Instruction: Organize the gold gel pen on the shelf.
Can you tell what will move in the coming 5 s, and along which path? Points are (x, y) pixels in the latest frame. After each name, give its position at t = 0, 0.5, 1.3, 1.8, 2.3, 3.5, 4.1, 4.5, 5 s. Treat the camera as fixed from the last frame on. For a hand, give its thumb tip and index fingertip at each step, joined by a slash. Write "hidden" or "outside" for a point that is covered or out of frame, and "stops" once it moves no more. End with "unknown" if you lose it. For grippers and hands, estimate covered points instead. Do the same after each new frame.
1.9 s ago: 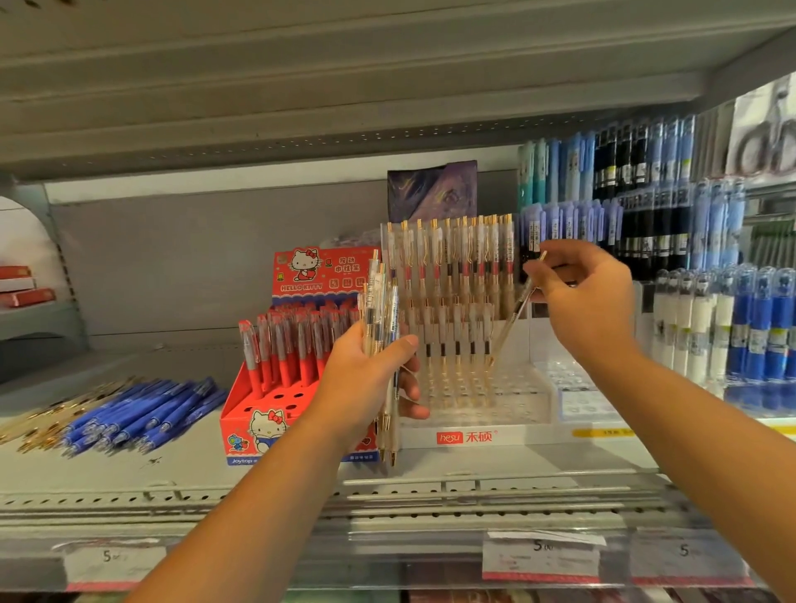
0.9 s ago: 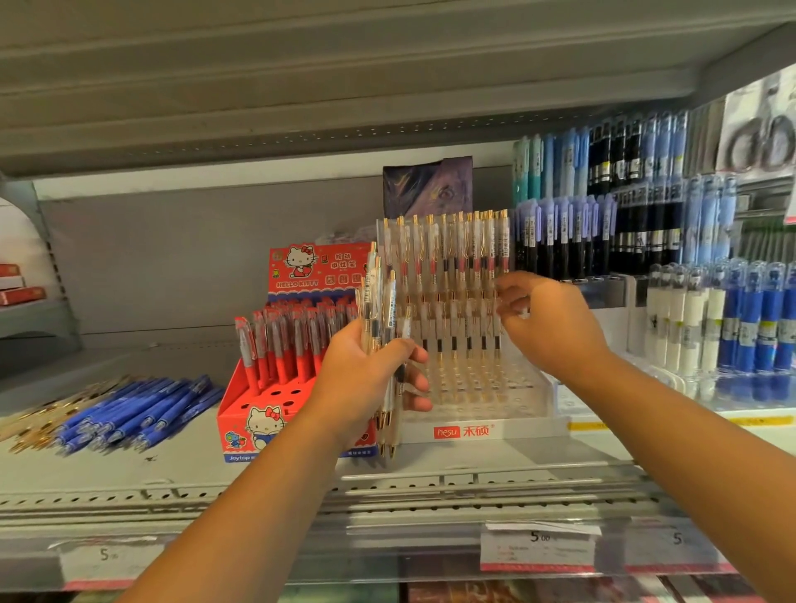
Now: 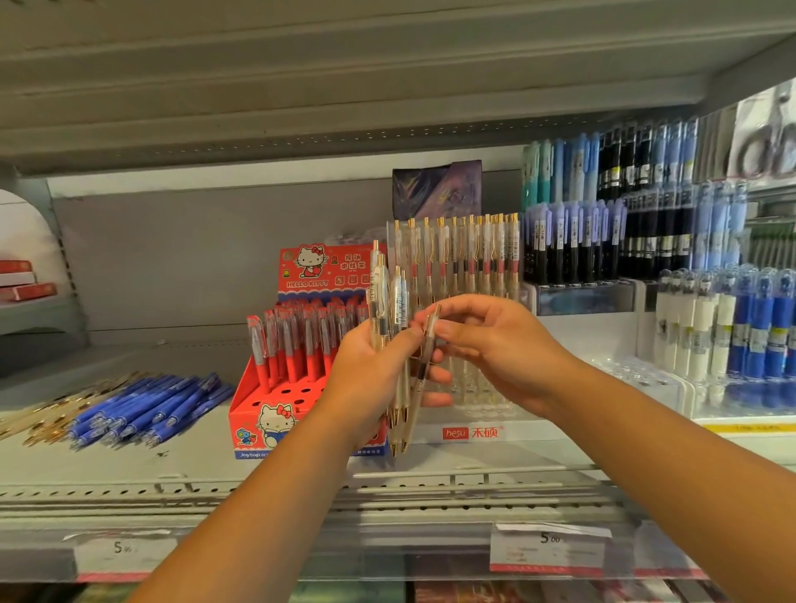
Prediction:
bunch of gold gel pens: (392, 346) (374, 330) (382, 334) (382, 330) (390, 325) (360, 320) (359, 327) (351, 325) (348, 318)
gold gel pen: (422, 370) (482, 315) (522, 333) (524, 337) hidden hidden hidden hidden hidden
gold gel pen: hidden hidden hidden hidden hidden hidden (393, 342) (414, 325) (433, 315)
left hand: (423, 324)/(430, 321) (404, 316)/(401, 325) (405, 309)/(409, 324) (410, 315)/(408, 310) (416, 315)/(417, 308) (379, 301)/(382, 293) (392, 313)/(388, 295) (376, 339)/(378, 325) (369, 322)/(382, 325)
right hand: (435, 330)/(423, 315) (478, 278)/(481, 254) (513, 295)/(522, 288) (514, 285)/(514, 273) (423, 295)/(418, 280) (406, 312)/(400, 294) (407, 310)/(399, 293) (423, 294)/(431, 271) (443, 285)/(448, 258)

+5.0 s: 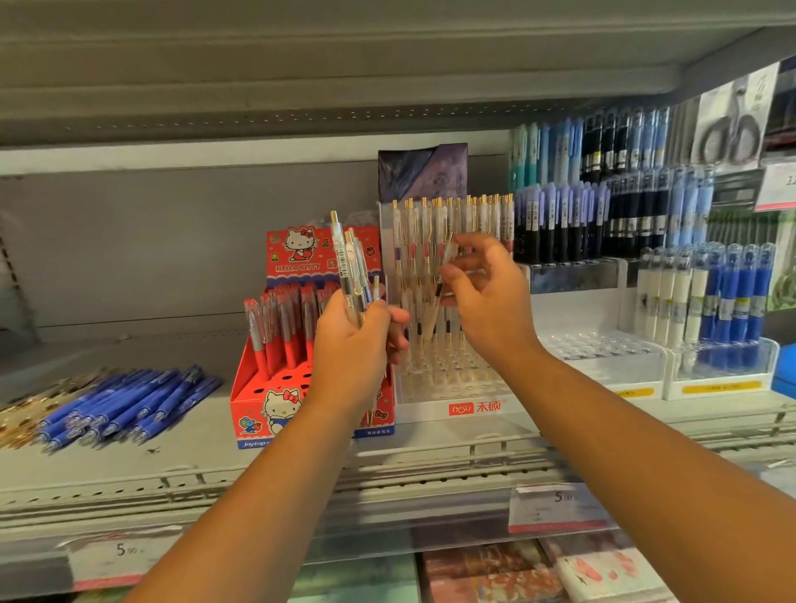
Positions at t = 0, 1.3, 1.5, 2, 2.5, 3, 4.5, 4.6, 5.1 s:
bunch of gold gel pens: (356, 298) (372, 300) (371, 297) (367, 294) (364, 292) (377, 292) (358, 288) (362, 287) (376, 288)
gold gel pen: hidden (407, 351) (407, 353) (417, 328) (445, 297) (438, 321) hidden hidden hidden
gold gel pen: hidden hidden hidden hidden hidden hidden (465, 279) (469, 283) (450, 318)
left hand: (377, 302)/(391, 304) (403, 296)/(408, 283) (403, 295)/(399, 275) (394, 292)/(397, 281) (379, 293)/(390, 285) (397, 298)/(403, 297) (380, 287)/(394, 289) (385, 284)/(398, 284) (397, 298)/(405, 308)
right hand: (447, 263)/(452, 237) (411, 293)/(400, 280) (412, 305)/(398, 281) (426, 301)/(426, 272) (455, 264)/(459, 241) (444, 305)/(438, 285) (478, 249)/(484, 221) (482, 257)/(485, 225) (458, 297)/(448, 272)

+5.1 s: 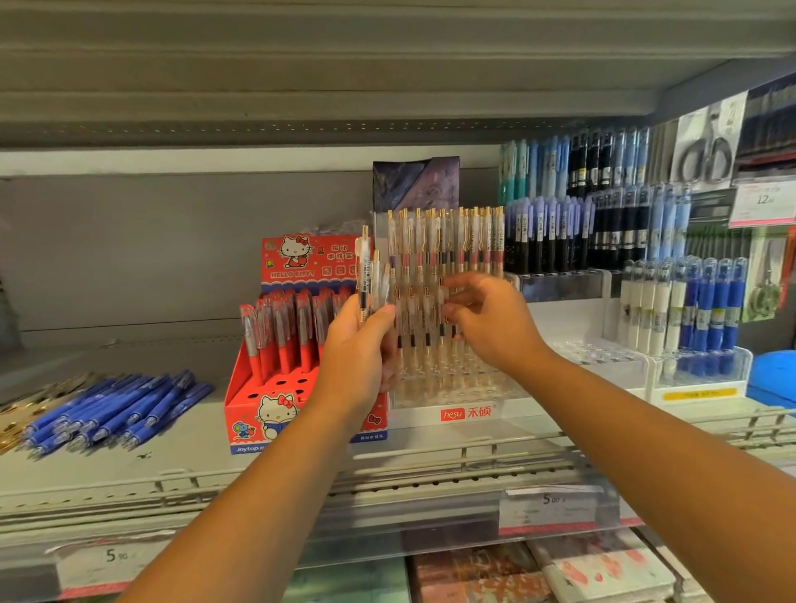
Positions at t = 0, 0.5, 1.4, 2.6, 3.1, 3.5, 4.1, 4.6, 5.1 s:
bunch of gold gel pens: (372, 295) (375, 294) (381, 302) (394, 310) (404, 316) (401, 309) hidden hidden hidden
gold gel pen: hidden hidden (425, 319) (458, 327) hidden hidden hidden hidden hidden
gold gel pen: hidden hidden hidden hidden hidden (427, 325) (488, 300) (476, 323) hidden
gold gel pen: hidden hidden hidden hidden hidden hidden (403, 305) (411, 311) (444, 322)
left hand: (392, 305)/(400, 315) (388, 306)/(404, 310) (395, 311)/(416, 310) (398, 312)/(415, 308) (416, 323)/(427, 312) (414, 325)/(429, 315) (396, 314)/(424, 308) (410, 320)/(417, 302) (445, 336)/(446, 315)
right hand: (450, 305)/(441, 281) (458, 302)/(448, 277) (425, 279)/(432, 258) (455, 301)/(455, 293) (417, 283)/(416, 259) (437, 293)/(441, 262) (503, 283)/(498, 251) (488, 312)/(467, 283) (449, 288)/(460, 266)

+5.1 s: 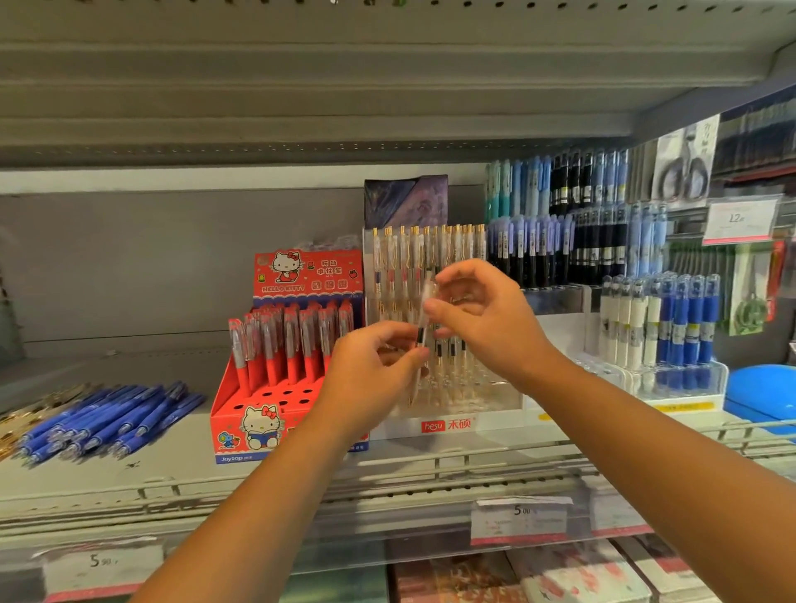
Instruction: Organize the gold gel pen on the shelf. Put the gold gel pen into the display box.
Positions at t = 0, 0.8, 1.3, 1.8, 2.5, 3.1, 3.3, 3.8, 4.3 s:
gold gel pen: (422, 336) (476, 315) (469, 336) hidden hidden hidden hidden hidden hidden
bunch of gold gel pens: (22, 423) (22, 423) (22, 423) (22, 423) (22, 423) (22, 423) (22, 423) outside outside
left hand: (423, 349)/(425, 329) (420, 348)/(428, 289) (427, 346)/(430, 284) (341, 372)/(333, 323) outside (49, 397)/outside (57, 402)/outside (36, 404)/outside (32, 411)/outside
right hand: (426, 303)/(436, 282) (476, 293)/(479, 277) (473, 318)/(465, 303) (358, 361)/(347, 339) (8, 407)/(41, 390) (54, 393)/(71, 397) (70, 389)/(65, 382) (58, 401)/(62, 389) (47, 407)/(62, 405)

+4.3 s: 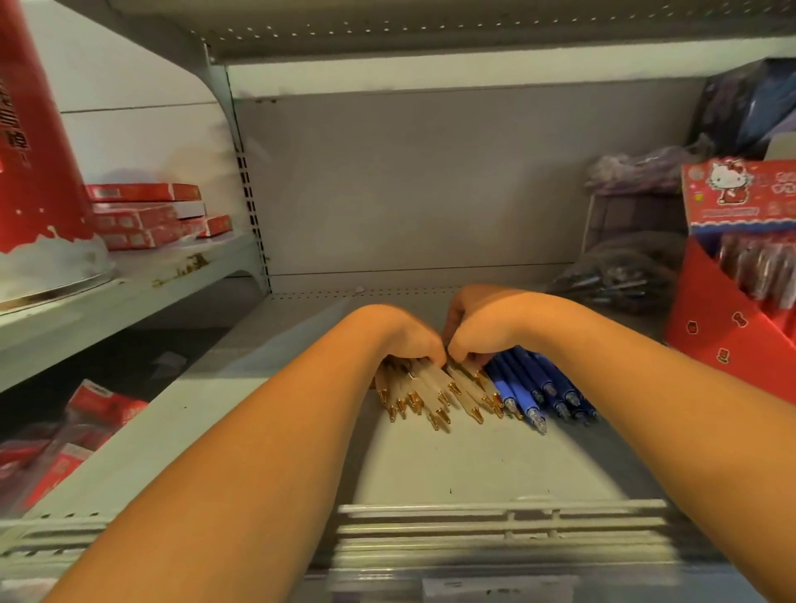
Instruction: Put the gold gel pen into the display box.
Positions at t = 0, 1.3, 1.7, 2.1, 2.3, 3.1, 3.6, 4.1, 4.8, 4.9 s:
bunch of gold gel pens: (417, 385) (447, 294) (770, 345) outside outside outside outside outside outside outside
gold gel pen: (470, 383) (558, 252) outside hidden hidden outside outside outside hidden hidden
left hand: (435, 359)/(416, 366) (484, 269)/(467, 233) outside outside unknown
right hand: (456, 355)/(450, 352) (568, 278)/(528, 245) outside unknown

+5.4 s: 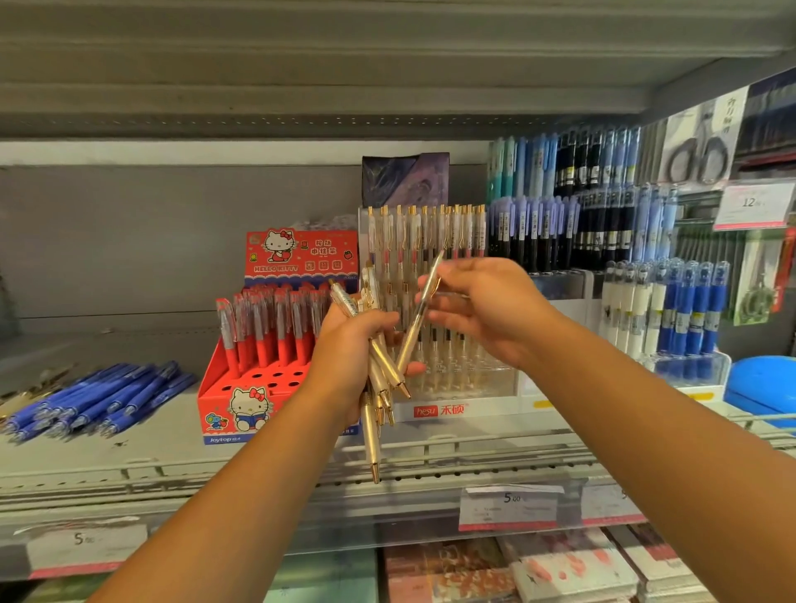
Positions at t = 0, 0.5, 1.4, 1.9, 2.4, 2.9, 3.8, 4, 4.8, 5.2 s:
bunch of gold gel pens: (372, 361) (369, 360) (371, 357) (365, 359) (345, 356) (330, 364) (337, 369) stops
gold gel pen: (419, 316) (504, 294) (485, 326) hidden hidden hidden hidden hidden hidden hidden
gold gel pen: hidden hidden hidden (375, 337) (423, 306) (386, 312) (374, 341) (372, 342) hidden hidden
gold gel pen: hidden hidden hidden hidden hidden hidden hidden (348, 335) (387, 311) (401, 307)
left hand: (396, 318)/(383, 305) (392, 319)/(376, 305) (390, 292)/(381, 291) (377, 271)/(378, 291) (359, 293)/(348, 293) (342, 297)/(331, 300) (339, 292)/(339, 297) (336, 294)/(343, 301) (335, 300)/(342, 315) (329, 289)/(336, 305)
right hand: (438, 270)/(429, 272) (521, 250)/(518, 240) (471, 278)/(472, 270) (378, 353)/(384, 324) (413, 317)/(410, 292) (384, 298)/(392, 260) (378, 321)/(375, 292) (366, 303)/(371, 284) (404, 271)/(406, 257) (413, 271)/(411, 248)

